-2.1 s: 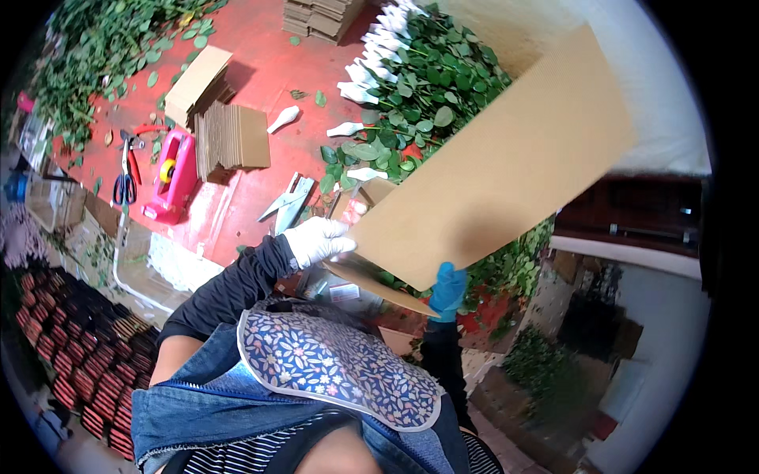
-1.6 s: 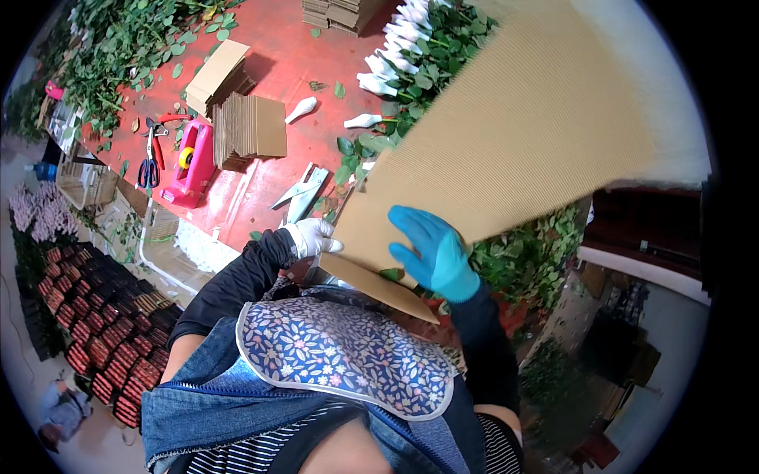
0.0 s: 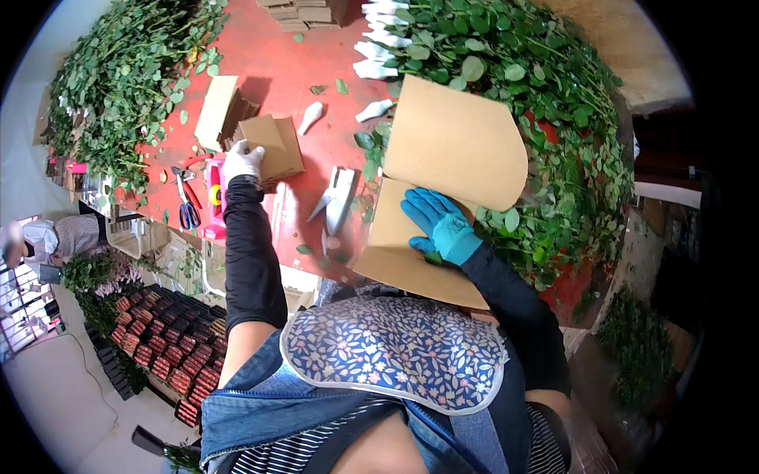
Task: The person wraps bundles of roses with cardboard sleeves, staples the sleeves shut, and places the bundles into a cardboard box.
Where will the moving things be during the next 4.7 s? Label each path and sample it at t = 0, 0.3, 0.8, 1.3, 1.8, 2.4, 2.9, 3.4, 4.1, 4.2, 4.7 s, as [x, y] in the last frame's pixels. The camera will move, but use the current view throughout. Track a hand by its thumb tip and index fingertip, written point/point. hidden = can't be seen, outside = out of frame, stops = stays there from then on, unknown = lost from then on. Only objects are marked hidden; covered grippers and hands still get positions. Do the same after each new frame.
long corrugated cardboard sheet: [441, 178] [453, 175] [446, 170] [457, 179] [456, 177] [450, 171] stops
small cardboard divider: [266, 147] [419, 227] [403, 219] [404, 217] [392, 215] [415, 223] stops
bunch of roses: hidden hidden hidden hidden hidden hidden [486, 59] [484, 104] [486, 42] [491, 25] [500, 4]
left hand: [266, 148]/[259, 139] [404, 231]/[410, 221] [397, 214]/[391, 203] [409, 223]/[400, 212] [396, 243]/[406, 205] [389, 238]/[393, 203] [386, 242]/[393, 206] [389, 246]/[397, 209] [394, 251]/[395, 217] stops
right hand: [416, 242]/[408, 203] [423, 230]/[417, 198] [425, 240]/[422, 204] [428, 243]/[426, 209] [417, 250]/[418, 217] [448, 194]/[431, 172] [425, 31]/[423, 19] [451, 120]/[433, 99] [422, 29]/[425, 24] [443, 8]/[442, 4] outside

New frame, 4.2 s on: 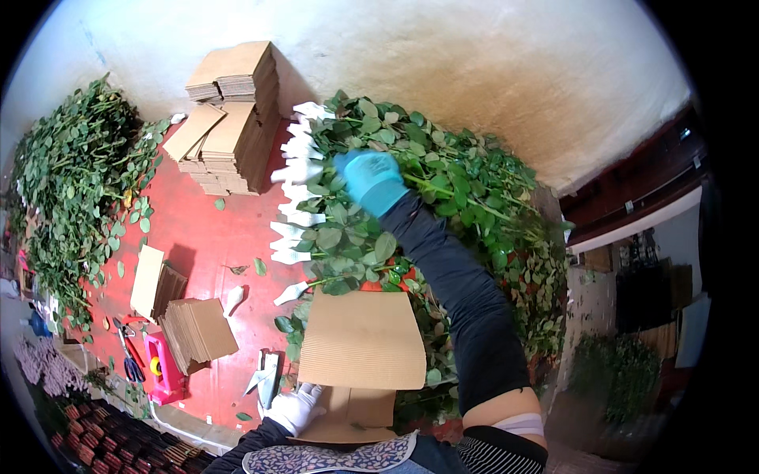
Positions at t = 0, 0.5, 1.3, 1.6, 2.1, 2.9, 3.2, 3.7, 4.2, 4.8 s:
bunch of roses: [397, 180] [410, 141] [370, 176] [385, 118] [390, 132] [365, 174] [429, 165] [655, 245] [644, 303] [633, 308]
single leafy rose stem: hidden hidden hidden hidden hidden hidden hidden [565, 205] [541, 226] [541, 292]
white foam bud sleeve: hidden hidden hidden hidden hidden hidden hidden [542, 177] [567, 197] [470, 264]
left hand: [325, 411]/[321, 382] [326, 414]/[317, 383] [326, 413]/[322, 383] [327, 413]/[323, 384] [325, 412]/[321, 387] [327, 413]/[322, 388] [324, 412]/[324, 384] [322, 407]/[323, 374] [404, 329]/[399, 256] [459, 247]/[478, 220]
right hand: [348, 171]/[347, 165] [365, 128]/[366, 115] [342, 173]/[341, 154] [397, 123]/[395, 101] [403, 149]/[400, 116] [366, 177]/[357, 155] [439, 129]/[418, 125] [665, 240]/[653, 215] [658, 285]/[656, 258] [657, 299]/[662, 271]

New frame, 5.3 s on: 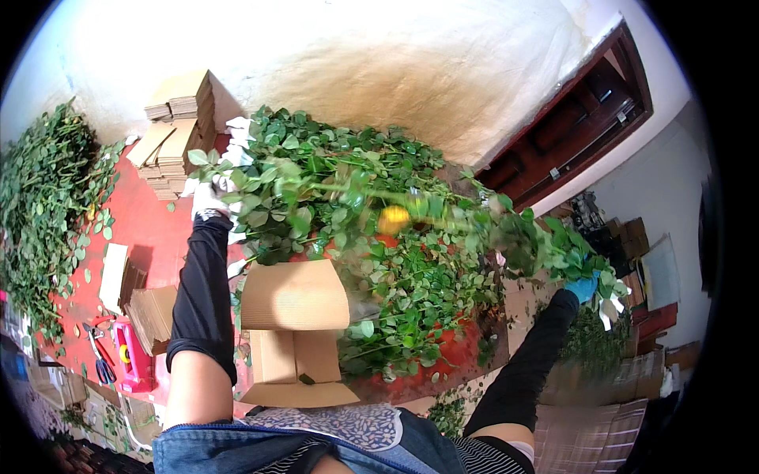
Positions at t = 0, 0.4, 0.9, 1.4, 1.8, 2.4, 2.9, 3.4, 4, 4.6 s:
bunch of roses: [557, 251] [603, 309] [486, 293] [344, 360] [348, 356] [344, 354] [337, 357] [328, 358] [318, 362] [320, 362]
single leafy rose stem: [314, 190] [183, 173] [178, 195] stops
white foam bud sleeve: [224, 214] [178, 224] stops
left hand: [211, 171]/[211, 172] [144, 202]/[141, 206] [213, 263]/[208, 264] [270, 377]/[279, 335] [281, 369]/[285, 348] [286, 369]/[290, 359] [291, 364]/[294, 347] [284, 367]/[282, 345] [291, 351]/[291, 341] [283, 351]/[278, 338]
right hand: [592, 266]/[590, 254] [617, 339]/[630, 339] [483, 311]/[475, 285] [357, 361]/[351, 357] [359, 349]/[360, 344] [352, 352]/[352, 343] [349, 361]/[337, 343] [340, 352]/[333, 335] [314, 355]/[309, 339] [318, 343]/[311, 324]

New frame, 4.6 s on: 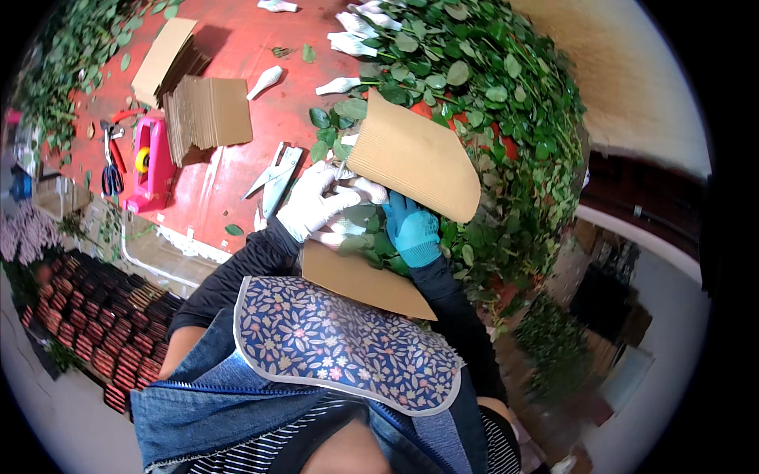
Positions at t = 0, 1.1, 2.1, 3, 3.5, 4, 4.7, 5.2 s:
bunch of roses: [385, 231] [374, 237] [376, 233] [392, 220] [400, 221] [401, 221] [388, 224] [385, 230]
left hand: [355, 202]/[353, 182] [323, 189]/[320, 185] [319, 222]/[315, 215] [290, 235]/[278, 222] [314, 231]/[305, 225] [236, 239]/[246, 233] [319, 255]/[336, 253] [330, 237]/[334, 228]
right hand: [389, 207]/[394, 183] [377, 226]/[381, 208] [374, 240]/[380, 233] [380, 256]/[378, 237] [363, 253]/[368, 249] [364, 253]/[369, 251] [364, 240]/[371, 237] [373, 229]/[365, 214]

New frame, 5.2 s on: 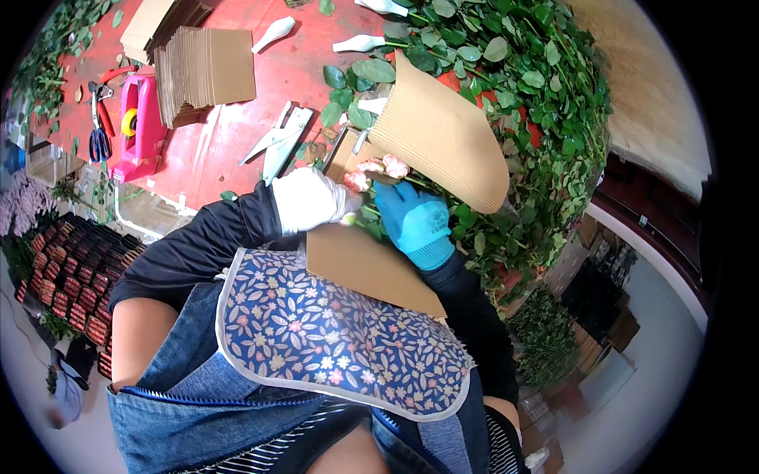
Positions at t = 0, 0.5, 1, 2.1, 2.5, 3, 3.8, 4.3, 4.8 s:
bunch of roses: [397, 207] [393, 202] [396, 205] [400, 209] [397, 208] [391, 215] [383, 211] [379, 203] [373, 205]
left hand: [338, 209]/[342, 200] [331, 209]/[349, 198] [332, 205]/[352, 196] [335, 204]/[352, 195] [330, 205]/[351, 196] [339, 202]/[357, 191] [336, 187]/[354, 178] [322, 190]/[334, 179] [336, 175]/[350, 172]
right hand: [385, 205]/[377, 187] [378, 202]/[371, 186] [396, 203]/[396, 189] [391, 205]/[393, 189] [386, 181]/[389, 168] [379, 183]/[387, 177] [383, 220]/[378, 203] [389, 179]/[398, 152] [380, 171]/[384, 153]

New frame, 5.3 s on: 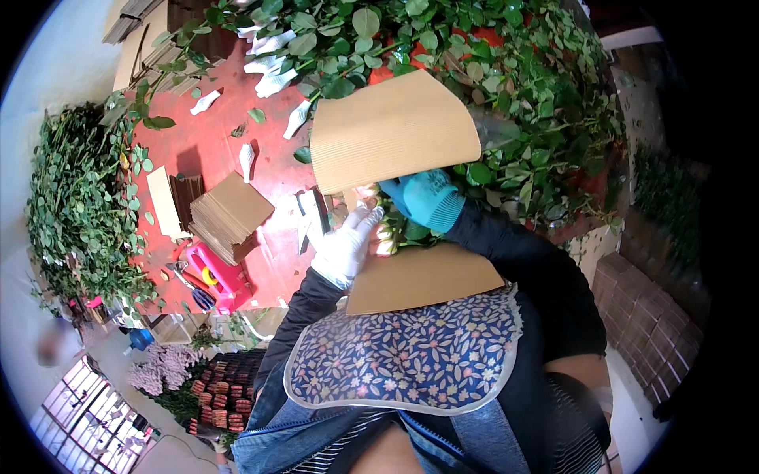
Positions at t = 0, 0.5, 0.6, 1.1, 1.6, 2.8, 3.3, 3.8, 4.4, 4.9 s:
long corrugated cardboard sheet: [395, 139] [395, 139] [395, 139] [395, 139] [395, 139] [428, 234] [417, 217] [426, 233] [425, 226] [429, 231]
small cardboard divider: [244, 203] [244, 203] [244, 203] [244, 203] [244, 203] [244, 203] [240, 197] [235, 203] [385, 203] [374, 197]
left hand: [366, 230]/[376, 211] [364, 211]/[368, 198] [365, 210]/[367, 197] [328, 225]/[331, 211] [382, 218]/[379, 197] [359, 206]/[360, 195] [253, 196]/[212, 199] [230, 210]/[217, 210] [382, 209]/[369, 201] [385, 236]/[359, 209]
right hand: [392, 187]/[381, 167] [392, 193]/[379, 177] [404, 205]/[387, 190] [401, 200]/[384, 180] [401, 205]/[381, 183] [402, 212]/[386, 182] [414, 230]/[395, 196] [412, 231]/[393, 197] [425, 231]/[410, 204] [405, 236]/[379, 203]

